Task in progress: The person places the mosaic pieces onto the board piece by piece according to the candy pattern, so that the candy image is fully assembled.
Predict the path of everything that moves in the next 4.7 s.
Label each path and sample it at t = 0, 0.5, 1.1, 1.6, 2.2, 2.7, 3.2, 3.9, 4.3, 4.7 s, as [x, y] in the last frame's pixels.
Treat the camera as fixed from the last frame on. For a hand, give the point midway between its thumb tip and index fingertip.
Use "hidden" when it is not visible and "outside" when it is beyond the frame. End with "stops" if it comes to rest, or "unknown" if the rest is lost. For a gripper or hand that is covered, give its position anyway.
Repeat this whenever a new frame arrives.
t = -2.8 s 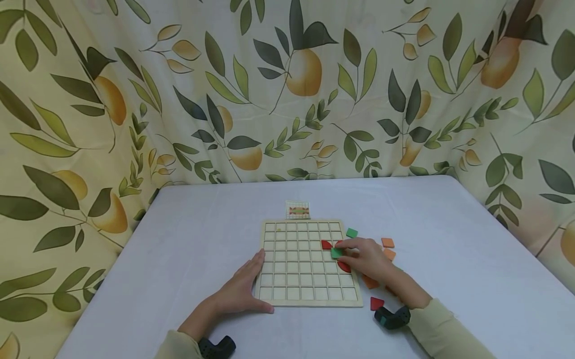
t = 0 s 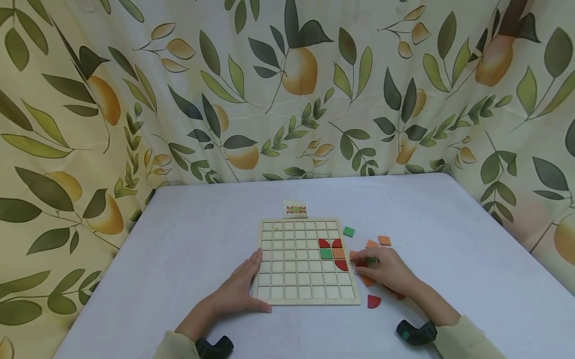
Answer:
red quarter-circle tile: [374, 301] [374, 301] [372, 302] [372, 300] [369, 298] [356, 290] [345, 281] [332, 269] [330, 266] [328, 266]
right hand: [363, 265] [374, 280] [378, 296] [378, 301] [375, 298] [360, 289] [350, 281] [337, 269] [335, 265] [334, 265]

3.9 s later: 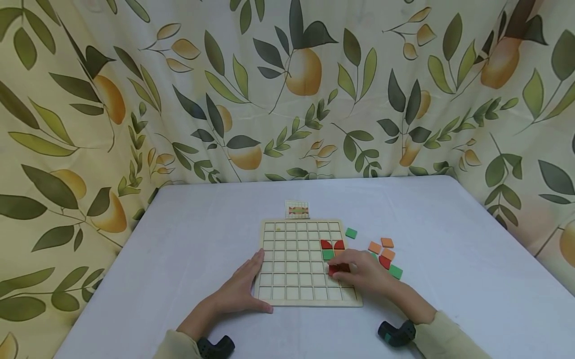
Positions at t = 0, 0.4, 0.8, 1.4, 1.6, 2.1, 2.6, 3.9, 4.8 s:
right hand: [339, 270] [338, 267] [336, 266] [335, 265] [335, 265] [335, 266] [337, 265] [371, 255] [393, 241]

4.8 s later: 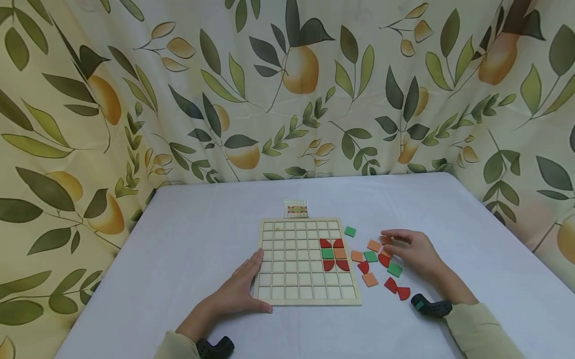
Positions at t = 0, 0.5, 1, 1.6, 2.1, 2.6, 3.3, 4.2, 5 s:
orange square tile: [385, 239] [385, 240] [385, 240] [382, 237] [359, 236] [340, 236] [321, 240] [315, 242] [314, 243]
right hand: [392, 239] [396, 238] [396, 239] [391, 235] [369, 235] [349, 234] [330, 239] [324, 242] [323, 242]

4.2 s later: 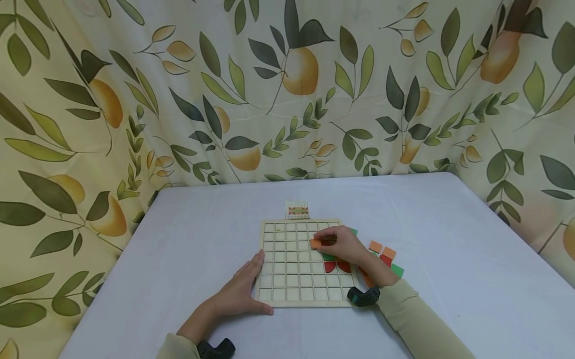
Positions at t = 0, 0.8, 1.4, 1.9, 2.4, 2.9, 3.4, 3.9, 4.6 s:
right hand: [325, 243] [324, 243] [323, 243] [326, 242] [348, 240] [354, 236] [358, 232] stops

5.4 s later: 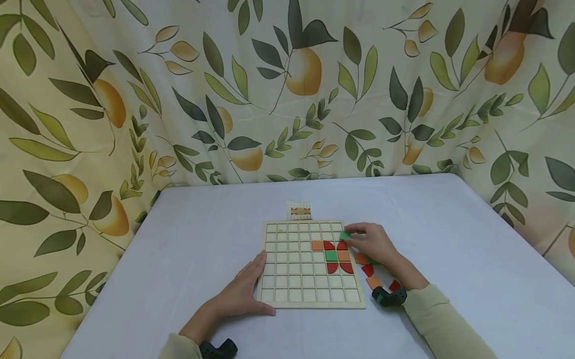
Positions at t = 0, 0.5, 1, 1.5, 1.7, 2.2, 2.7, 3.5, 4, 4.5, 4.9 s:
green square tile: [345, 235] [333, 240] [324, 246] [318, 251] [317, 253] stops
right hand: [354, 234] [342, 240] [333, 245] [326, 251] [326, 252] [326, 254] [327, 254] [326, 254] [328, 253] [353, 247] [368, 246]

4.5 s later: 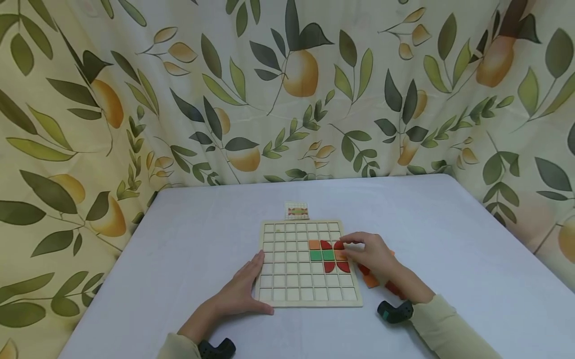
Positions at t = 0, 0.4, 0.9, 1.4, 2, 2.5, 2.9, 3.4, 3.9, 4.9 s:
orange square tile: [374, 247] [374, 247] [374, 247] [374, 246] [373, 245] [365, 245] [352, 250] [338, 254] [326, 259] [317, 266]
right hand: [350, 246] [365, 245] [380, 245] [384, 246] [383, 246] [374, 244] [364, 248] [347, 255] [334, 261] [326, 266]

